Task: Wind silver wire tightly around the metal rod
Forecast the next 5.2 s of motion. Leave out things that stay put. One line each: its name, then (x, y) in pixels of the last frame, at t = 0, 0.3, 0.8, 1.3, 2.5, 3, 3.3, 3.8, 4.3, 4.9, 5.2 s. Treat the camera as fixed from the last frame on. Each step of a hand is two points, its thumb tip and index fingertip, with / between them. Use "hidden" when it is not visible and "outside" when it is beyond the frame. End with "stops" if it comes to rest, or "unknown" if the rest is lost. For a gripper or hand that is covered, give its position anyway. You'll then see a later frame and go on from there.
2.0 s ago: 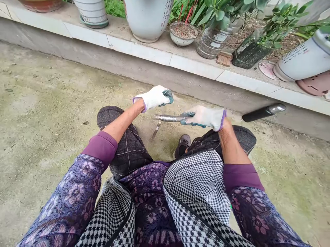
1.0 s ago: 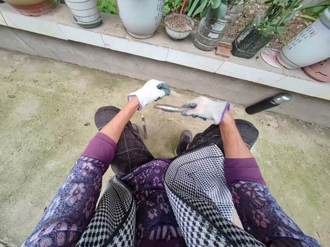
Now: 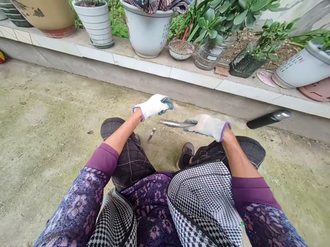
rod wound with silver wire: (175, 124) (196, 88) (167, 127) (193, 87) (199, 87) (184, 99) (188, 85) (182, 109) (216, 74) (196, 85) (176, 115)
thin stick with small band of wire: (151, 135) (155, 135) (149, 134) (154, 134) (156, 133) (151, 132) (152, 132) (152, 131) (158, 132) (153, 130) (154, 131)
left hand: (170, 108)/(172, 108) (176, 109)/(179, 110) (170, 104)/(174, 105) (173, 116)/(178, 117) (174, 109)/(175, 109) (172, 112)/(175, 113) (172, 107)/(174, 108) (171, 113)/(173, 113) (174, 107)/(176, 108) (173, 115)/(177, 115) unknown
right hand: (187, 129)/(187, 129) (199, 103)/(200, 103) (180, 132)/(179, 131) (198, 102)/(197, 103) (205, 110)/(195, 108) (190, 111)/(191, 109) (195, 107)/(190, 106) (188, 118)/(189, 116) (214, 103)/(202, 101) (197, 102)/(196, 102) (188, 125)/(182, 121)

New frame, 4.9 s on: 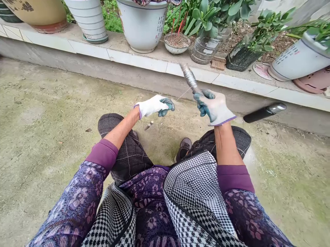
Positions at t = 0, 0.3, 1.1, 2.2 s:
rod wound with silver wire: (190, 80) (171, 110) (184, 81) (169, 111)
right hand: (192, 97)/(192, 97) (183, 119)/(177, 115) (189, 102)/(184, 102) (181, 122)/(176, 118)

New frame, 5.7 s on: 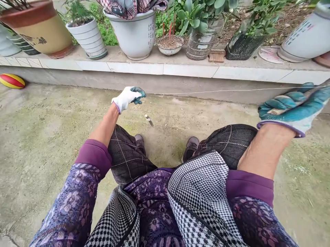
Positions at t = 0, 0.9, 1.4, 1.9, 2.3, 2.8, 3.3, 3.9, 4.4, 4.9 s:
rod wound with silver wire: (302, 97) (261, 78) (240, 67) (171, 93) (172, 94) (170, 98) (175, 90) (183, 80) (182, 96) (166, 115)
thin stick with small band of wire: (149, 120) (116, 108) (148, 125) stops
left hand: (143, 96)/(145, 96) (121, 75)/(121, 82) (148, 98)/(153, 95) (178, 105)/(180, 107) (163, 106)/(164, 107) (165, 112)/(165, 113) (170, 128)/(172, 128) (168, 113)/(170, 113) (170, 107)/(171, 105) (164, 104)/(166, 104)

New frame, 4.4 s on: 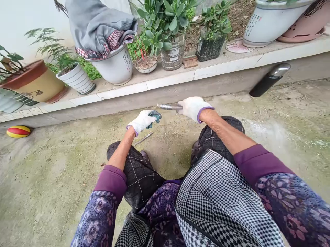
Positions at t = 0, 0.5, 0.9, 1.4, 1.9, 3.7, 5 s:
rod wound with silver wire: (169, 106) (158, 129) (157, 106) (154, 102) (162, 114) (163, 115) (149, 112)
left hand: (159, 121)/(160, 118) (153, 120)/(155, 119) (154, 117)/(155, 115) (155, 117)/(156, 117) (155, 121)/(156, 119) (154, 122)/(156, 119) (149, 121)/(153, 110)
right hand: (178, 113)/(180, 112) (171, 130)/(172, 128) (167, 113)/(167, 112) (164, 113)/(167, 112) (172, 118)/(173, 114) (173, 120)/(174, 118) (162, 120)/(159, 124)

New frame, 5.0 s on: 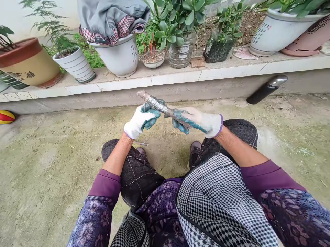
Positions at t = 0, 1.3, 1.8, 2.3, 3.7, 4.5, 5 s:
rod wound with silver wire: (159, 106) (160, 108) (157, 109) (157, 110) (171, 116) (167, 121) (174, 109)
thin stick with small band of wire: (141, 143) (141, 143) (141, 143) (141, 143) hidden hidden (153, 143)
right hand: (173, 115)/(168, 119) (173, 122)/(166, 115) (173, 122)/(167, 122) (172, 123)/(171, 125) (180, 121)/(180, 121) (180, 127)/(177, 127) (182, 116)/(182, 114)

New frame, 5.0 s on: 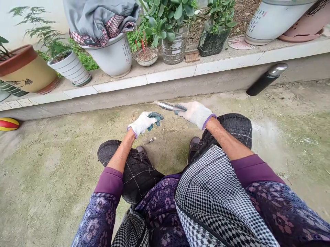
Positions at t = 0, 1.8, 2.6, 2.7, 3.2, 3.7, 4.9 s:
rod wound with silver wire: (168, 106) (167, 129) (161, 121) (163, 127) (167, 112) (161, 123) (159, 100)
thin stick with small band of wire: (150, 141) (158, 137) (158, 135) (158, 138) (155, 130) hidden (153, 106)
right hand: (176, 113)/(176, 111) (177, 130)/(178, 129) (174, 126)/(171, 124) (176, 131)/(174, 130) (175, 119)/(174, 114) (174, 126)/(172, 124) (164, 112)/(164, 106)

